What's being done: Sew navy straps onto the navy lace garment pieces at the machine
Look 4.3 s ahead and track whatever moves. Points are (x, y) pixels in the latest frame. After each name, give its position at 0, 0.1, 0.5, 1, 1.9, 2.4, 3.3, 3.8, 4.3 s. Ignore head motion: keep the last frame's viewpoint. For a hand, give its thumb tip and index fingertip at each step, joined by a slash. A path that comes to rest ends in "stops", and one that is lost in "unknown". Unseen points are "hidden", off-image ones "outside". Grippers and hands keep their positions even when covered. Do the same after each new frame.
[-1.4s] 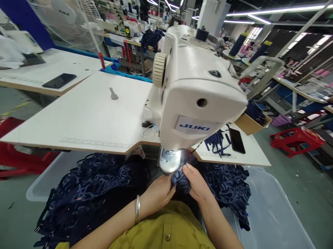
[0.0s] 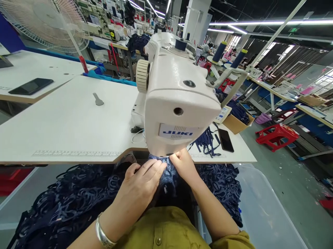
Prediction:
left hand: (158, 176)/(168, 166) (157, 175)/(166, 165) (157, 174)/(166, 163) (156, 174)/(166, 163) (171, 178)/(167, 162) (155, 180)/(168, 167) (155, 175)/(166, 163) (158, 178)/(164, 163) (165, 183)/(167, 164)
right hand: (171, 153)/(171, 151) (172, 153)/(171, 152) (172, 152)/(168, 150) (171, 151)/(168, 152) (172, 151)/(170, 153) (171, 155)/(173, 157) (172, 153)/(173, 155) (173, 153)/(170, 153) (170, 167)/(164, 173)

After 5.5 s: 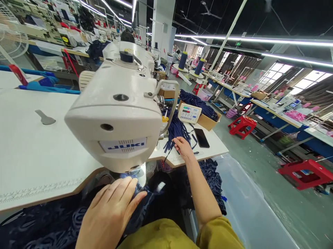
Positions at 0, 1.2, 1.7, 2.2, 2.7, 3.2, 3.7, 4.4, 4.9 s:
navy lace garment piece: (139, 201) (132, 206) (133, 208) (138, 202) (140, 199) (141, 200) (140, 201) (143, 198) (144, 199)
navy strap: (170, 152) (155, 163) (154, 161) hidden hidden hidden hidden hidden hidden
left hand: (141, 196)/(138, 181) (131, 199)/(140, 185) (134, 194)/(143, 184) (137, 189)/(141, 178) (138, 188)/(141, 176) (140, 191)/(139, 178) (140, 193)/(141, 178) (142, 189)/(142, 176) (140, 189)/(142, 177)
right hand: (174, 140)/(174, 142) (143, 173)/(141, 165) (145, 169)/(144, 164) (140, 162)/(136, 158) (137, 159)/(135, 160) unknown

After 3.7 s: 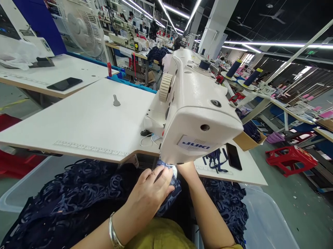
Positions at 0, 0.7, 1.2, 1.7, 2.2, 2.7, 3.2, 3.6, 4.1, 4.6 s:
navy lace garment piece: (173, 192) (175, 191) (174, 192) (174, 198) (175, 215) (170, 194) (172, 191) (172, 191) (173, 184) (178, 183)
left hand: (173, 185)/(176, 172) (175, 183)/(176, 171) (174, 182)/(175, 171) (172, 184)/(177, 170) (178, 206)/(172, 216) (160, 187)/(173, 176) (167, 183)/(177, 173) (165, 183)/(176, 173) (166, 181)/(172, 171) (182, 198)/(175, 171)

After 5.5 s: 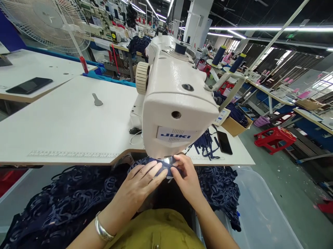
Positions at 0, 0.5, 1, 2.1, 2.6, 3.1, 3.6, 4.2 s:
navy lace garment piece: (159, 172) (156, 170) (156, 170) (152, 170) (152, 169) (152, 169) (150, 168) (154, 169)
left hand: (154, 183)/(168, 173) (149, 180)/(165, 170) (151, 181)/(165, 169) (149, 180)/(164, 167) (149, 181)/(163, 167) (149, 180)/(163, 167) (147, 183)/(160, 168) (151, 183)/(164, 169)
right hand: (174, 169)/(173, 157) (173, 163)/(166, 157) (169, 162)/(166, 167) (170, 158)/(168, 166) (171, 159)/(169, 167) (171, 159)/(173, 168) (169, 159)/(167, 167) (172, 158)/(169, 158)

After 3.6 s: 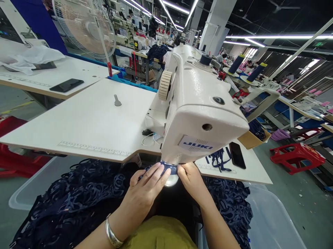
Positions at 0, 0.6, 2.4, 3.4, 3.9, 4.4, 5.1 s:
navy lace garment piece: (161, 172) (165, 173) (207, 190) (168, 211) (174, 208) (173, 205) (170, 208)
navy strap: hidden hidden (73, 163) (170, 189) (173, 190) (176, 190) (170, 193)
left hand: (158, 186)/(170, 173) (161, 187)/(175, 174) (55, 154)/(55, 162) (164, 198)/(169, 193) stops
right hand: (180, 165)/(177, 172) (183, 164)/(180, 164) (239, 173)/(238, 172) (174, 192)/(171, 190) (178, 193)/(171, 182) (182, 187)/(179, 185) (175, 194)/(171, 196)

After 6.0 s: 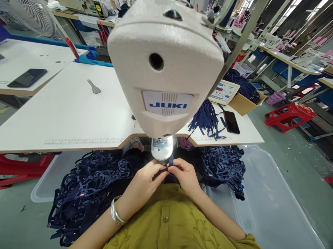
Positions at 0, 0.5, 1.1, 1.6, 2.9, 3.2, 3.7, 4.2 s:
navy lace garment piece: (169, 178) (169, 179) (169, 181) (164, 176) (167, 170) (166, 173) (167, 175) (167, 170)
navy strap: (171, 162) (176, 161) (175, 163) (174, 146) (171, 142) (177, 150) (176, 151) (169, 142)
left hand: (167, 172)/(169, 171) (166, 174)/(165, 173) (164, 176)/(168, 170) (162, 163)/(158, 162) (162, 161)/(166, 150) (162, 160)/(161, 161) (164, 164)/(169, 160) (158, 162)/(168, 153)
right hand: (168, 168)/(167, 167) (171, 169)/(171, 170) (170, 175)/(171, 173) (170, 157)/(173, 157) (169, 149)/(173, 155) (172, 158)/(169, 160) (171, 161)/(169, 162) (168, 146)/(171, 149)

